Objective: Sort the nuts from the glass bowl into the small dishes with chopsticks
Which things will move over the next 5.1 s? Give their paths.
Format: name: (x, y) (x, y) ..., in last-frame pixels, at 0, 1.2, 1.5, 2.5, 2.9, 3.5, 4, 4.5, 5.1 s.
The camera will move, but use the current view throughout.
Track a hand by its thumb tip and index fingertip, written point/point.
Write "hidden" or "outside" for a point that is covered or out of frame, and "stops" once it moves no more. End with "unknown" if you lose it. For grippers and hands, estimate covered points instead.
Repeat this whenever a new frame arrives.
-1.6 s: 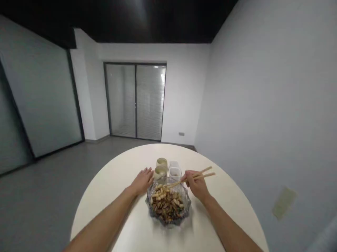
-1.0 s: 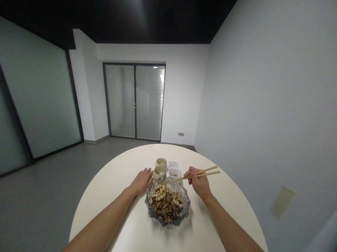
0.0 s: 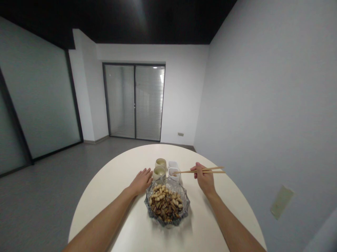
pair of wooden chopsticks: (199, 171) (192, 180) (191, 180) (200, 170) (198, 169) (197, 174) (191, 177) (193, 176) (201, 171)
right hand: (197, 163)/(191, 170) (184, 174)/(183, 186) (184, 174)/(183, 185) (198, 162)/(190, 167) (195, 163)/(189, 168) (195, 165)/(187, 175) (187, 168)/(182, 179) (193, 165)/(186, 176) (198, 163)/(191, 171)

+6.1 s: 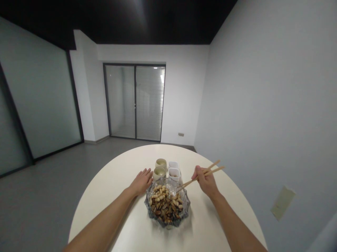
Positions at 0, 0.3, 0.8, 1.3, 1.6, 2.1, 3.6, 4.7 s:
pair of wooden chopsticks: (199, 177) (195, 181) (190, 184) (202, 175) (201, 172) (196, 170) (188, 181) (198, 173)
right hand: (196, 166)/(192, 180) (188, 172)/(188, 186) (182, 179)/(186, 191) (198, 165)/(192, 174) (200, 162)/(192, 168) (194, 163)/(188, 168) (181, 174)/(178, 185) (196, 164)/(190, 173)

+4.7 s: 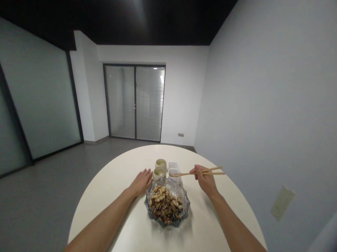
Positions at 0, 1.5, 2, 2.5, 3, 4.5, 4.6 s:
pair of wooden chopsticks: (198, 173) (194, 179) (194, 179) (193, 179) (191, 179) (199, 170) (202, 171)
right hand: (195, 165)/(190, 173) (189, 169)/(187, 183) (189, 168)/(188, 181) (189, 169)/(187, 183) (187, 170)/(185, 182) (198, 163)/(191, 167) (200, 163)/(192, 168)

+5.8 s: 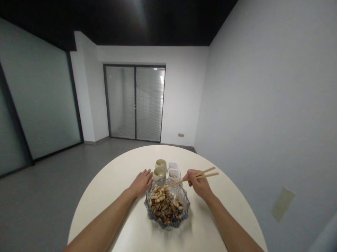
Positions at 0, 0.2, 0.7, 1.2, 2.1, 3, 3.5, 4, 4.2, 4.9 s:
pair of wooden chopsticks: (193, 178) (197, 176) (190, 180) (200, 173) (200, 173) (191, 181) (200, 171) (198, 171) (200, 171) (186, 184)
right hand: (188, 170)/(183, 180) (192, 167)/(187, 178) (184, 173)/(182, 183) (195, 165)/(189, 171) (197, 165)/(190, 173) (184, 173)/(182, 184) (198, 163)/(191, 169) (195, 164)/(190, 169) (198, 163)/(191, 169) (180, 178)/(176, 188)

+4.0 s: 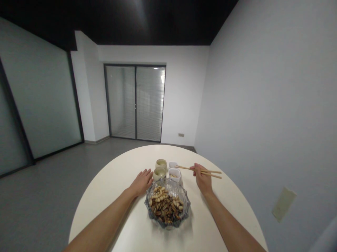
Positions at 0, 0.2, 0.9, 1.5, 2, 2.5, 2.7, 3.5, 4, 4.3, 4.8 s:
pair of wooden chopsticks: (198, 170) (200, 171) (186, 183) (184, 187) (195, 177) (198, 173) (197, 174) (197, 179) (194, 181) stops
peanut in shell: hidden hidden hidden (159, 190) (164, 177) (173, 174) (173, 176) hidden hidden hidden hidden
right hand: (195, 163)/(190, 168) (198, 163)/(191, 168) (180, 178)/(176, 188) (175, 183)/(173, 191) (189, 170)/(183, 178) (192, 166)/(187, 174) (190, 167)/(187, 174) (192, 169)/(190, 184) (186, 173)/(186, 187) stops

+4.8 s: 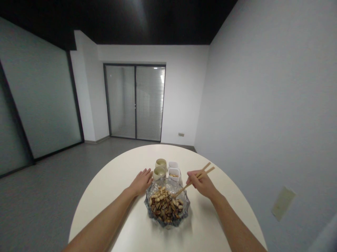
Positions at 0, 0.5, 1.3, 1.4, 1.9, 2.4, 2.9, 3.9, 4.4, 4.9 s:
pair of wooden chopsticks: (193, 181) (200, 174) (197, 170) (198, 170) (189, 182) (185, 185) (197, 176) (200, 176) (194, 180) (194, 181)
right hand: (188, 172)/(187, 185) (195, 165)/(190, 175) (194, 163)/(189, 168) (195, 164)/(189, 168) (184, 175)/(181, 184) (178, 181)/(181, 191) (192, 168)/(187, 176) (195, 167)/(189, 177) (188, 173)/(186, 185) (187, 173)/(187, 186)

